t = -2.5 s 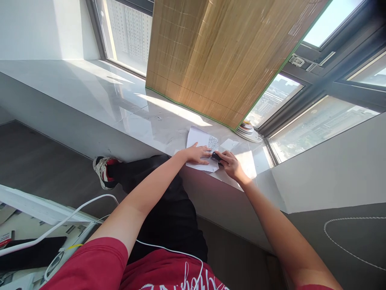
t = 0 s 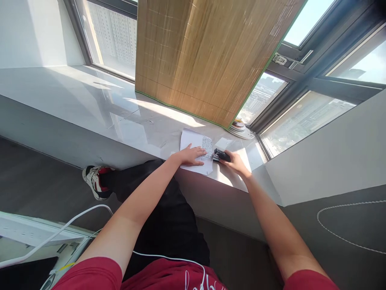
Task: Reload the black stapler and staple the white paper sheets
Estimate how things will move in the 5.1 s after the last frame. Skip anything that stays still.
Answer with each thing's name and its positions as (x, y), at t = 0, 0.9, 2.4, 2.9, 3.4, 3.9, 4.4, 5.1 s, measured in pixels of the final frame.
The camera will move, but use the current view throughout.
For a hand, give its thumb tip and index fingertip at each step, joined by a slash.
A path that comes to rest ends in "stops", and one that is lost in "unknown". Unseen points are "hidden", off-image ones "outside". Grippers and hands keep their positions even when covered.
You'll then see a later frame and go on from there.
black stapler: (221, 156) (205, 143) (173, 129) (173, 129) (173, 129) (173, 129) (173, 129) (203, 139)
white paper sheets: (196, 151) (196, 151) (217, 164) (173, 144) (168, 142) (203, 155) (207, 154) (207, 154)
left hand: (204, 164)/(209, 154) (201, 151)/(197, 156) (202, 150)/(198, 155) (203, 142)/(198, 150) (203, 145)/(198, 151) (191, 140)/(190, 147) (189, 146)/(188, 144) (188, 145)/(187, 143)
right hand: (220, 160)/(224, 159) (204, 148)/(206, 148) (217, 145)/(215, 142) (179, 127)/(180, 122) (177, 127)/(183, 119) (204, 137)/(208, 131) (206, 137)/(206, 135) (204, 138)/(204, 137)

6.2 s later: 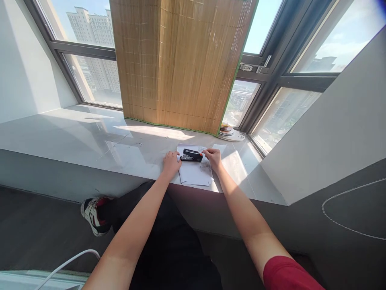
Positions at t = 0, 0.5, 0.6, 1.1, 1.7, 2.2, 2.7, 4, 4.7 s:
left hand: (178, 160)/(179, 156) (180, 162)/(178, 155) (181, 163)/(176, 153) (175, 154)/(173, 149) (175, 150)/(176, 147) (173, 150)/(176, 147) (186, 149)/(186, 149) (193, 155)/(187, 153) (193, 154)/(188, 154)
right hand: (204, 150)/(203, 154) (203, 153)/(205, 157) (202, 153)/(206, 158) (192, 158)/(193, 153) (197, 156)/(193, 156) (198, 155)/(195, 155) (191, 156)/(199, 157) (189, 160)/(189, 157) (189, 160)/(189, 157)

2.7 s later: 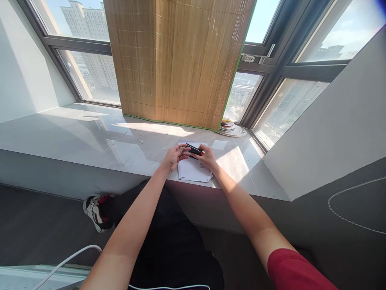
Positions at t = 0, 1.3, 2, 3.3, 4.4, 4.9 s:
left hand: (186, 146)/(186, 145) (193, 152)/(188, 150) (193, 151)/(189, 151) (189, 147)/(187, 150) (166, 134)/(165, 130) (169, 140)/(171, 141)
right hand: (192, 153)/(199, 154) (189, 156)/(189, 153) (189, 156)/(190, 153) (201, 145)/(203, 149) (221, 147)/(217, 149) (218, 148)/(218, 151)

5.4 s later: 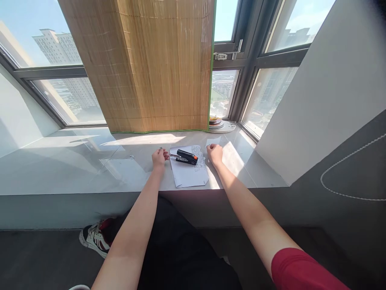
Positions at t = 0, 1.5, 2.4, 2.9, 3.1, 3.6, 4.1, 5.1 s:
small strip of staples: (160, 151) hidden (169, 158) (169, 154) (169, 155) (173, 156) (173, 156) hidden
left hand: (165, 148)/(165, 150) (175, 159)/(178, 157) (174, 159)/(177, 158) (171, 154)/(174, 153) (173, 154)/(174, 154) (175, 159)/(176, 157) (174, 158)/(176, 156) (172, 159)/(173, 156)
right hand: (208, 147)/(208, 151) (188, 159)/(185, 153) stops

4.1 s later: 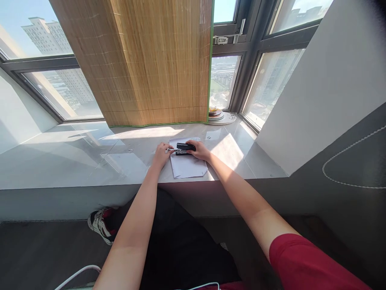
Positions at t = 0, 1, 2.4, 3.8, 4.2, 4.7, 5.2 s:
black stapler: (186, 149) (186, 148) (218, 151) (208, 154) stops
left hand: (172, 151)/(174, 149) (170, 152)/(171, 149) (190, 160)/(189, 152) (206, 165)/(197, 150) stops
right hand: (187, 152)/(184, 145) (187, 151)/(185, 145) (216, 153)/(215, 147) (207, 159)/(198, 150) (205, 159)/(198, 151) stops

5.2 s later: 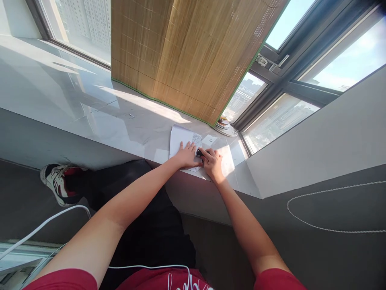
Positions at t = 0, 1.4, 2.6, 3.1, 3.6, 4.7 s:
black stapler: (201, 155) (182, 130) (205, 153) stops
white paper sheets: (185, 147) (185, 147) (211, 166) (170, 147) (149, 145) (182, 153)
left hand: (202, 163)/(198, 147) (172, 132)/(174, 128) (177, 136)/(177, 134) (186, 176)/(182, 172) (178, 159)/(174, 158) (164, 132)/(165, 130)
right hand: (204, 157)/(199, 150) (182, 132)/(184, 130) (205, 143)/(206, 140) (169, 127)/(174, 123) (150, 122)/(158, 116) (186, 123)/(182, 128)

